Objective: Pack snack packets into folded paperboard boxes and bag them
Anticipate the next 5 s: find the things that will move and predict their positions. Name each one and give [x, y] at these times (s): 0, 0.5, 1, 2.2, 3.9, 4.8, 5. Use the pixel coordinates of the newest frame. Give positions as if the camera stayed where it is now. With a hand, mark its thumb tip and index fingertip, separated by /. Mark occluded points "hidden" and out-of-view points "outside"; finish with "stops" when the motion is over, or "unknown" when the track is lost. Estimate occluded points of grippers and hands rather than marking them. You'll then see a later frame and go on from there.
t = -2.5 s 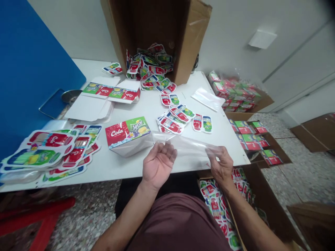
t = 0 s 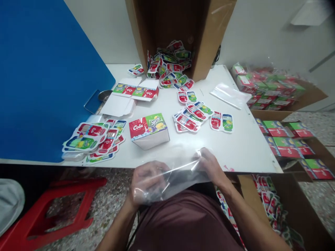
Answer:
clear plastic bag: [170, 174] [175, 185] [184, 204] [157, 158] [153, 132] [150, 130] [148, 128]
left hand: [162, 178]/[159, 181] [142, 177]/[141, 180] [141, 166]/[149, 155] [128, 149]/[130, 146] [136, 144]/[136, 142] [147, 150]/[142, 134] [145, 150]/[132, 123]
right hand: [194, 159]/[197, 161] [211, 155]/[202, 162] [203, 148]/[188, 159] [171, 127]/[170, 131] [161, 125]/[163, 127] [160, 145]/[157, 123] [161, 142]/[159, 111]

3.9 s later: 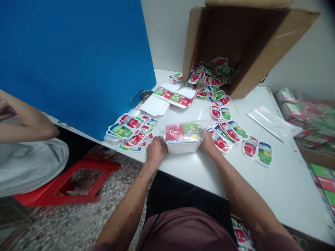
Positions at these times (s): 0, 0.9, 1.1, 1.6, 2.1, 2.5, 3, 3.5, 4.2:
clear plastic bag: [183, 137] [183, 136] [183, 133] [183, 136] [182, 135] [180, 134] [185, 132] [185, 128] [185, 129]
red and green Cola/Sprite snack box: [183, 137] [183, 136] [184, 134] [184, 137] [183, 135] [178, 133] [184, 137] [186, 132] [186, 134]
left hand: [165, 144]/[165, 142] [176, 154]/[173, 136] [176, 153]/[169, 124] [177, 151]/[175, 137] [177, 149]/[176, 136] [180, 140]/[187, 141] [196, 153]/[210, 149] [179, 106]/[177, 106] [168, 102]/[172, 107]
right hand: [193, 133]/[194, 136] [190, 153]/[190, 130] [194, 151]/[196, 120] [188, 149]/[189, 129] [189, 142]/[189, 128] [196, 129]/[197, 134] [182, 103]/[184, 107] [184, 106]/[187, 98] [199, 104]/[197, 101]

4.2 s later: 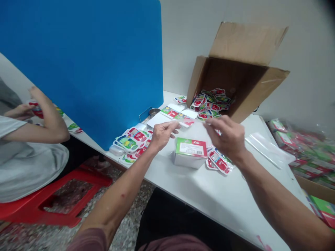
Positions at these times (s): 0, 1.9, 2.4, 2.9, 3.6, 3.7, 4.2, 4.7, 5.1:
clear plastic bag: [191, 146] [185, 147] [185, 148] [187, 149] [190, 151] [190, 152] [188, 150] [184, 148] [181, 174]
red and green Cola/Sprite snack box: [191, 152] [189, 150] [189, 150] [189, 150] [190, 152] [190, 152] [189, 150] [186, 147] [182, 176]
left hand: [178, 123]/[180, 127] [178, 129]/[176, 126] [174, 131]/[172, 129] [172, 132]/[172, 129] [175, 147]/[169, 144] [174, 152]/[168, 145] [173, 153]/[171, 151] [175, 138]/[176, 139] [172, 159]/[166, 151]

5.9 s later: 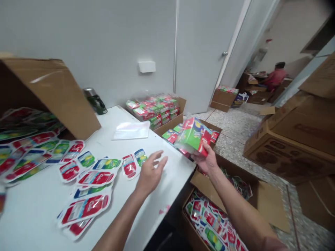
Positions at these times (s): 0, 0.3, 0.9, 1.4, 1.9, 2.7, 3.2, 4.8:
clear plastic bag: [193, 137] [214, 143] [213, 140] [213, 138] [213, 138] [213, 138] [213, 138] hidden
red and green Cola/Sprite snack box: [195, 137] [214, 142] [213, 140] [213, 138] [213, 138] [213, 138] [213, 138] hidden
red and green twin snack packet: [135, 163] [135, 163] [135, 163] [135, 163] [135, 163] [141, 173] [130, 201] outside
left hand: [167, 157]/[165, 151] [176, 159]/[176, 155] [178, 160]/[177, 154] [180, 162]/[178, 160] [131, 200]/[133, 196] [132, 200]/[119, 189] [124, 209]/[126, 204] outside
right hand: [203, 143]/[198, 143] [217, 142]/[216, 144] unknown

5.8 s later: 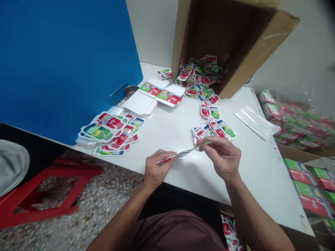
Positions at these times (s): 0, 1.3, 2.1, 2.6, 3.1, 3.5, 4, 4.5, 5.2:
red and green twin snack packet: [203, 143] [201, 143] [198, 146] [193, 140] [192, 141] [192, 141] [195, 143] [197, 147] [190, 153]
right hand: [205, 148]/[205, 141] [203, 146]/[204, 139] [200, 149]/[199, 142] [194, 144]/[195, 138] [192, 143]/[194, 140] [192, 141]/[193, 138] [191, 144]/[187, 144] [190, 153]/[187, 147] [186, 156]/[184, 152]

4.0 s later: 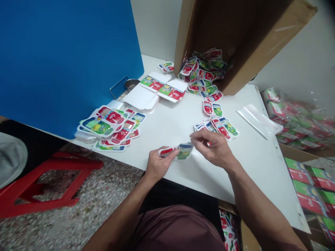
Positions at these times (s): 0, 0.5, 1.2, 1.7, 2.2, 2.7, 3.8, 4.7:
red and green twin snack packet: [176, 151] [174, 150] [175, 157] [168, 154] [105, 121] [106, 116] [106, 116] hidden
red and green twin snack packet: [198, 141] [200, 145] [192, 151] [169, 153] [106, 120] [106, 115] [106, 115] hidden
left hand: [179, 151]/[177, 155] [177, 150]/[175, 155] [178, 155]/[177, 156] [165, 147]/[167, 152] [107, 127]/[95, 126] [170, 150]/[169, 141] unknown
right hand: [194, 141]/[190, 141] [193, 150]/[190, 144] [188, 153]/[186, 150] [173, 151]/[173, 145] [157, 137]/[160, 129] [212, 142]/[214, 139] [227, 124]/[230, 127] [223, 128]/[227, 128]

